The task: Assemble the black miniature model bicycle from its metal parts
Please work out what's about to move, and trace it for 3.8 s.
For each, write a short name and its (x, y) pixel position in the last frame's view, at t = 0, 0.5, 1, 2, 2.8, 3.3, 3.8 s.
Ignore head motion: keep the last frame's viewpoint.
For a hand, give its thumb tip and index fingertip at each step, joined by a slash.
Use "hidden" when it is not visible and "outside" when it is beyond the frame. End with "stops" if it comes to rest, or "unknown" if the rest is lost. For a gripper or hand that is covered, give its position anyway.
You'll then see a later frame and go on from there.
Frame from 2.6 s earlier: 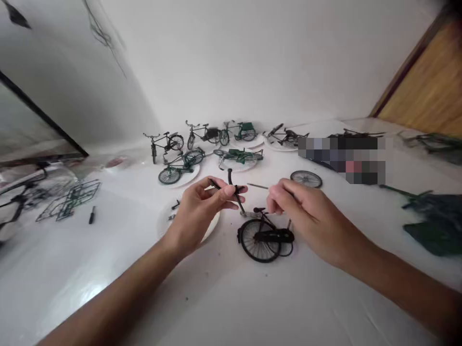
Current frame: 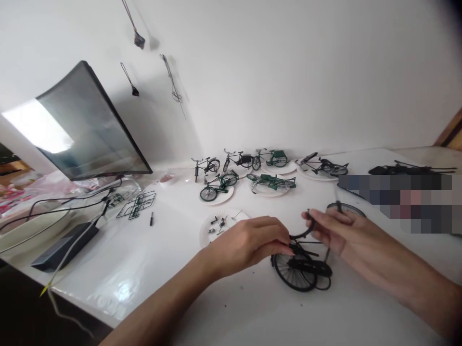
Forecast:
black front fork: hidden (221, 216) (187, 232) (186, 235) (186, 235) hidden hidden
thin screwdriver with black handle: (318, 220) (317, 209) (309, 215) hidden (313, 211) (311, 212) (309, 222)
left hand: (295, 253)/(295, 253) (212, 206)/(211, 211) (174, 242)/(177, 238) (156, 297)/(158, 299) (178, 279)/(180, 287) (228, 241)/(230, 236) (228, 216)/(235, 214)
right hand: (309, 211)/(333, 224) (310, 217)/(317, 221) (314, 210)/(318, 224) unknown

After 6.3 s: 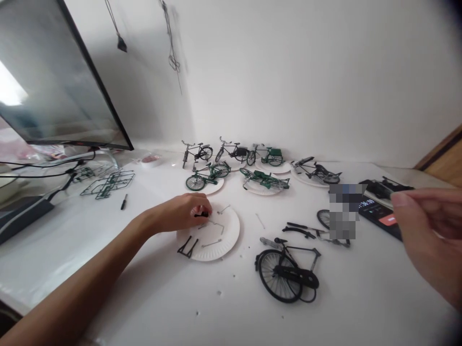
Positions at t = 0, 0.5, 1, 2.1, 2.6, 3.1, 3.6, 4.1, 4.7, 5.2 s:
thin silver wire stay: hidden hidden (324, 236) hidden (295, 270) (288, 271) (275, 268) (264, 263) stops
left hand: (207, 218)/(209, 216) (208, 212)/(211, 214) (212, 214)/(212, 216) (223, 218)/(227, 220) (252, 266)/(268, 274) (262, 278)/(279, 274) (257, 273)/(267, 264) (255, 269)/(265, 265) (252, 267)/(262, 264) (257, 261)/(263, 264)

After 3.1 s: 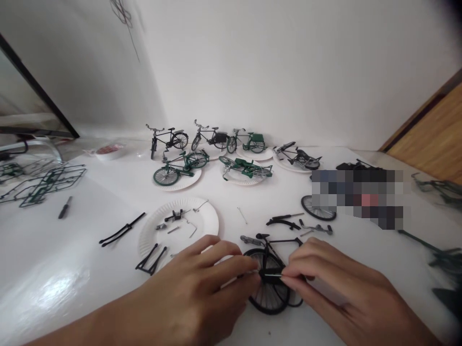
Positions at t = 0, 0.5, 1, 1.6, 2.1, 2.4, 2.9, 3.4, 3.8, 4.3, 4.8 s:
thin silver wire stay: (274, 276) (260, 277) (247, 268) (245, 269) (246, 272) (246, 265) (243, 264) (241, 268) (247, 273) stops
left hand: (244, 293)/(265, 284) (239, 284)/(251, 270) (236, 280)/(248, 272) (233, 277)/(245, 271) (238, 270)/(245, 272) (238, 269)/(245, 265) (237, 265)/(240, 261) (248, 301)/(250, 269) (252, 297)/(250, 272) (251, 292)/(249, 270) (249, 291)/(248, 273)
right hand: (290, 274)/(293, 286) (271, 265)/(278, 281) (256, 263)/(261, 278) (252, 264)/(258, 274) (254, 261)/(256, 271) (252, 262)/(254, 271) (253, 266)/(249, 279) (254, 265)/(254, 282) (254, 273)/(255, 285) (253, 275)/(251, 287) (254, 274)/(250, 281)

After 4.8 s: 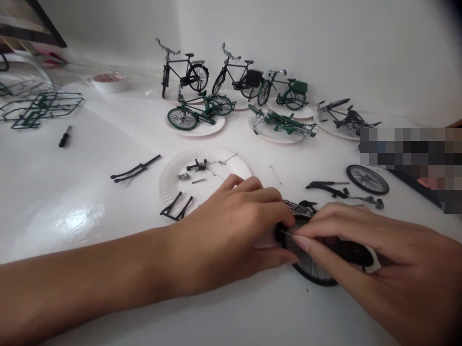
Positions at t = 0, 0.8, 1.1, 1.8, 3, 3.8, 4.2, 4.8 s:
thin silver wire stay: (288, 234) (287, 233) hidden hidden (317, 248) hidden hidden hidden
left hand: (296, 253)/(292, 235) (293, 252)/(292, 234) (285, 230)/(305, 242) (302, 243)/(291, 260) (309, 243)/(317, 246) (320, 253)/(311, 248) (308, 245)/(307, 246) (306, 233)/(306, 232)
right hand: (302, 236)/(298, 243) (302, 237)/(304, 250) (302, 234)/(318, 260) (304, 231)/(301, 247) (336, 258)/(324, 265) (348, 270)/(322, 261) unknown

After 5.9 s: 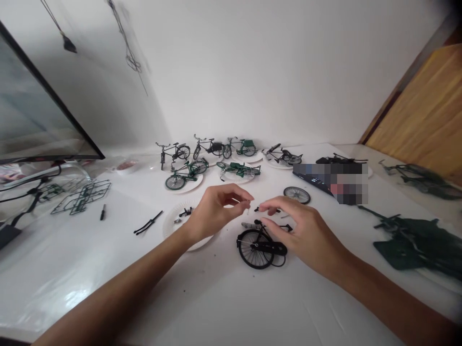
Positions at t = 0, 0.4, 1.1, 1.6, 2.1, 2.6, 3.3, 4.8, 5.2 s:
thin silver wire stay: (252, 206) (257, 208) (247, 228) (246, 231) (250, 235) (254, 241) (253, 242) stops
left hand: (249, 205)/(253, 204) (255, 208)/(253, 207) (244, 228)/(240, 228) (242, 228)/(239, 229) (242, 228)/(242, 227) (248, 233)/(250, 241) (249, 235)/(248, 242) (248, 245)/(244, 245) (249, 245)/(247, 247)
right hand: (265, 218)/(260, 213) (264, 212)/(261, 215) (259, 230)/(254, 233) (257, 238)/(252, 247) (266, 244)/(257, 234) (261, 246)/(260, 245) stops

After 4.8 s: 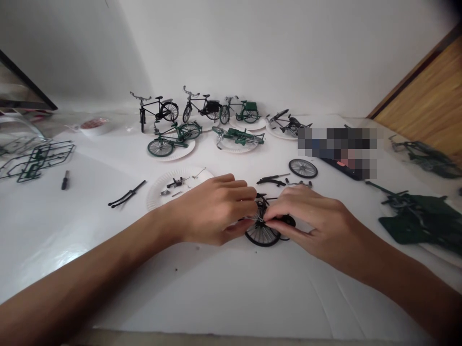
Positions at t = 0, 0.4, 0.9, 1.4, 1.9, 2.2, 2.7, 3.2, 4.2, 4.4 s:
thin silver wire stay: (260, 220) (259, 220) (259, 220) (258, 219) (260, 218) (259, 219) (260, 220) (260, 222) (255, 211) (255, 211)
left hand: (255, 221)/(248, 221) (256, 221)/(251, 222) (255, 222)/(255, 218) (256, 222)/(257, 221) (256, 223)/(260, 220) (252, 221)/(262, 223) (252, 223)/(258, 226) (251, 223)/(259, 227) (209, 192)/(216, 193) (197, 178)/(201, 179)
right hand: (272, 220)/(271, 224) (272, 220)/(270, 224) (270, 221)/(270, 223) (269, 220)/(269, 223) (270, 219)/(269, 221) (271, 220)/(269, 224) (270, 221)/(269, 224) (269, 221)/(268, 224) (286, 207)/(282, 211) (320, 168)/(317, 170)

